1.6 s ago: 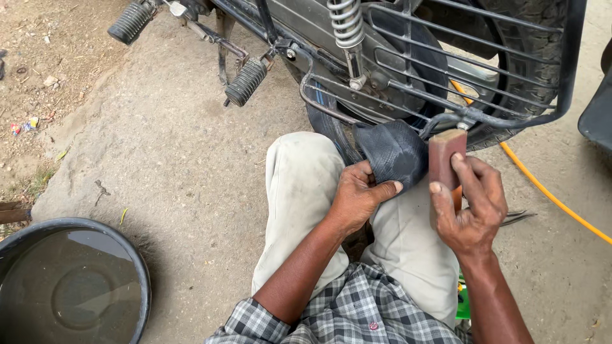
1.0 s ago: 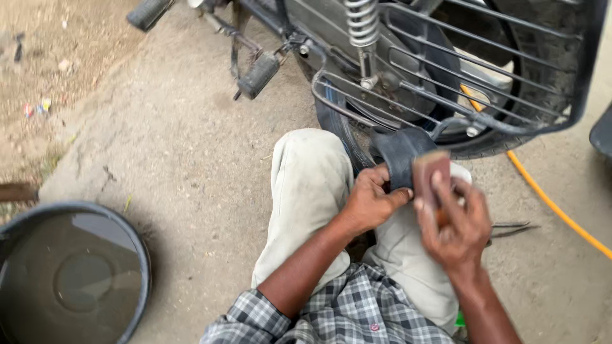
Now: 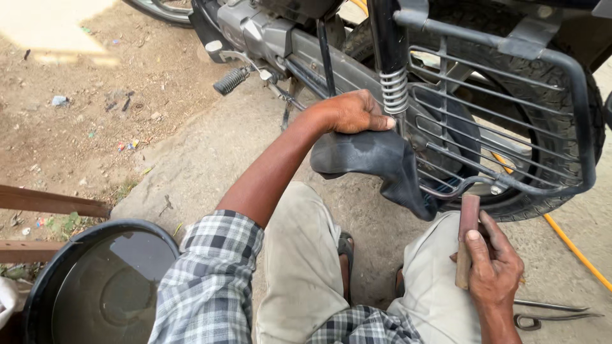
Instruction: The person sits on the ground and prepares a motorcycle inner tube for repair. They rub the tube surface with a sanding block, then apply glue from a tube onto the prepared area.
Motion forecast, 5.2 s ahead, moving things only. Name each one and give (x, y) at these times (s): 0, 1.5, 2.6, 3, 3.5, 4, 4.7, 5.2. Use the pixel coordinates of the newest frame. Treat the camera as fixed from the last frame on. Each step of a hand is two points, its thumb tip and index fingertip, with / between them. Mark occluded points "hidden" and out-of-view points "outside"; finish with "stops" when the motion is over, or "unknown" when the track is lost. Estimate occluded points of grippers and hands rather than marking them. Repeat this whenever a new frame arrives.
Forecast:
black rubber inner tube: (368, 156) (385, 189) (396, 182) (397, 186) (388, 181) (384, 179) (370, 176) (372, 175)
red-brown sanding block: (468, 239) (419, 235) (437, 222) (438, 218) (431, 175) (437, 164) (401, 165) (397, 154)
left hand: (392, 123)/(371, 131) (386, 217)/(392, 211) (409, 243)/(415, 238) (408, 242)/(415, 235) (402, 233)/(409, 226) (398, 226)/(405, 213) stops
right hand: (468, 228)/(478, 210) (423, 234)/(439, 212) (434, 227)/(452, 202) (430, 216)/(449, 190) (426, 204)/(440, 179) (426, 189)/(439, 160) (402, 194)/(407, 166) (406, 189)/(411, 160)

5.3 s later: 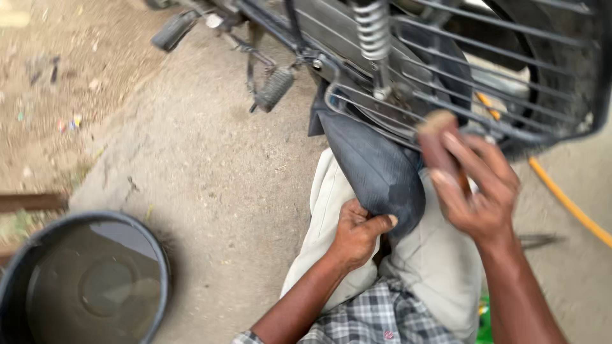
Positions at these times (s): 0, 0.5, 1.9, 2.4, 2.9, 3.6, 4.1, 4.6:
black rubber inner tube: (378, 172) (391, 160) (385, 153) (382, 150) (382, 163) (386, 156) (394, 178) (396, 163)
red-brown sanding block: (442, 153) (437, 210) (431, 164) (439, 139) (447, 178) (445, 146) (462, 194) (433, 219)
left hand: (394, 216)/(399, 200) (406, 219)/(411, 198) (407, 215)/(416, 201) (402, 209)/(410, 197) (397, 206)/(407, 189) (398, 216)/(409, 199) (399, 221)/(407, 200) (400, 223)/(410, 207)
right hand: (419, 175)/(430, 142) (430, 203)/(443, 173) (425, 184)/(439, 157) (428, 165)/(443, 137) (432, 183)/(449, 158) (432, 167)/(452, 142) (447, 197)/(467, 170) (433, 211)/(448, 179)

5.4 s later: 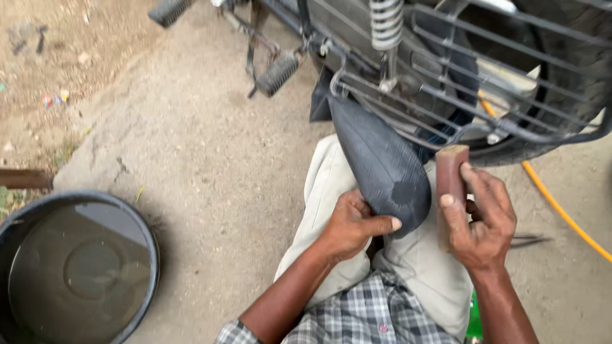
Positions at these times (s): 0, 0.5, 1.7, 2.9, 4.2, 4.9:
black rubber inner tube: (382, 167) (381, 165) (383, 155) (370, 150) (387, 165) (374, 159)
red-brown sanding block: (450, 191) (456, 144) (443, 139) (398, 130) (468, 123) (415, 153)
left hand: (393, 220)/(396, 197) (402, 223)/(407, 208) (401, 211)/(407, 197) (397, 203)/(402, 193) (399, 221)/(406, 201) (388, 215)/(397, 195)
right hand: (452, 201)/(465, 178) (446, 176)/(466, 147) (441, 175)/(459, 149) (406, 165)/(413, 136) (448, 158)/(472, 129) (406, 170)/(419, 139)

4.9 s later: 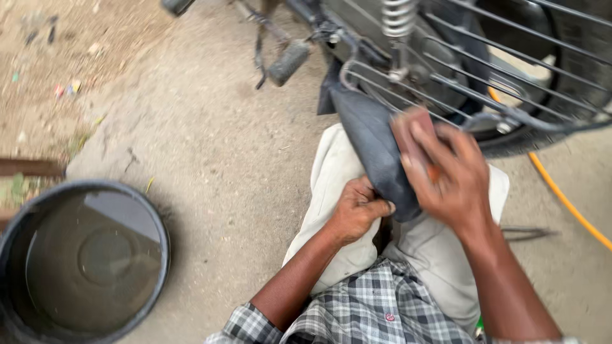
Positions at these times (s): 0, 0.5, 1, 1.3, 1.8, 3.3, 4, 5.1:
black rubber inner tube: (378, 153) (376, 161) (375, 157) (366, 159) (379, 186) (369, 145) (369, 164) (369, 164)
red-brown sanding block: (417, 148) (426, 109) (430, 203) (415, 201) (447, 188) (510, 311) (539, 322) (539, 322)
yellow glue tube: hidden hidden hidden hidden hidden (485, 255) (484, 264) (443, 196)
left hand: (390, 210)/(400, 190) (381, 212)/(392, 186) (366, 205)/(372, 172) (309, 154)/(300, 127) (368, 144)/(351, 138) (302, 87)/(291, 95) (281, 167)/(276, 170) (453, 200)/(458, 190)
right hand: (409, 165)/(422, 134) (417, 137)/(434, 106) (449, 182)/(447, 161) (432, 191)/(434, 167) (439, 182)/(474, 153) (480, 306)/(498, 320) (496, 256)/(495, 254) (593, 238)/(569, 226)

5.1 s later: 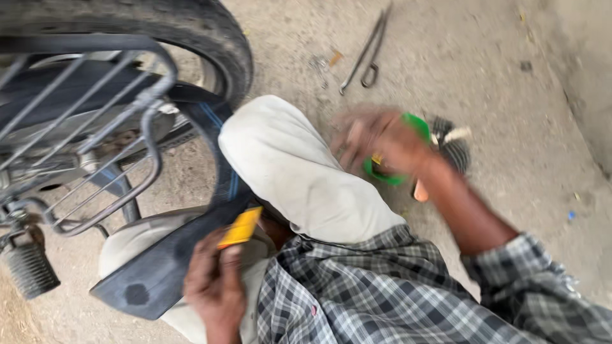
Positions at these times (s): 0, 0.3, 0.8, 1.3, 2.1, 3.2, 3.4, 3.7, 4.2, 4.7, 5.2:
yellow glue tube: (240, 229) (216, 240) (246, 238) (255, 229) (266, 219) (279, 240) (281, 239) (274, 240) (259, 231) (260, 219) (265, 215)
left hand: (232, 245)/(226, 233) (228, 252)/(225, 243) (256, 250)/(251, 242) (264, 237)/(262, 231) (271, 227)/(268, 219) (279, 249)/(278, 252) (280, 247)/(280, 247) (274, 246)/(275, 245) (263, 245)/(264, 238) (262, 227)/(264, 222) (268, 224)/(270, 219)
right hand: (354, 135)/(344, 133) (414, 142)/(415, 146) (392, 180)/(399, 167) (394, 164)/(420, 148) (402, 158)/(403, 156) (402, 179)/(402, 182) (405, 181)/(403, 185) (402, 187)/(400, 189) (401, 173)/(404, 177) (406, 170)/(397, 167) (410, 157)/(408, 156)

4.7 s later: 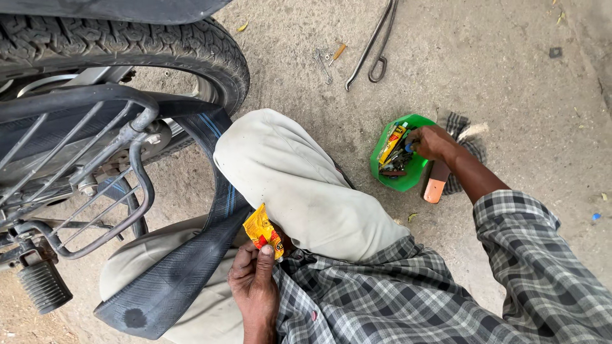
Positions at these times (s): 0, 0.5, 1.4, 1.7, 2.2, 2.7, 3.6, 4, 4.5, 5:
yellow glue tube: (264, 233) (268, 229) (269, 231) (272, 229) (274, 226) (276, 227) (276, 222) (280, 230) (277, 262) (286, 250)
small round blue patch: (408, 148) (415, 139) hidden hidden hidden hidden (411, 138) (404, 130) (341, 166) (322, 221)
left hand: (266, 247)/(268, 240) (272, 243)/(273, 237) (273, 244)/(274, 237) (275, 245)/(277, 237) (278, 242)/(279, 236) (280, 240)/(281, 234) (282, 239)/(283, 231) (283, 245)/(284, 232) (281, 267)/(281, 260) (279, 252)/(288, 239)
right hand: (413, 149)/(404, 146) (417, 135)/(416, 133) (388, 160)/(391, 158) (401, 143)/(405, 149) (412, 137)/(415, 140) (411, 136)/(412, 138) (415, 139)/(409, 134) (406, 133)/(399, 118) (334, 152)/(332, 160) (316, 199)/(302, 194)

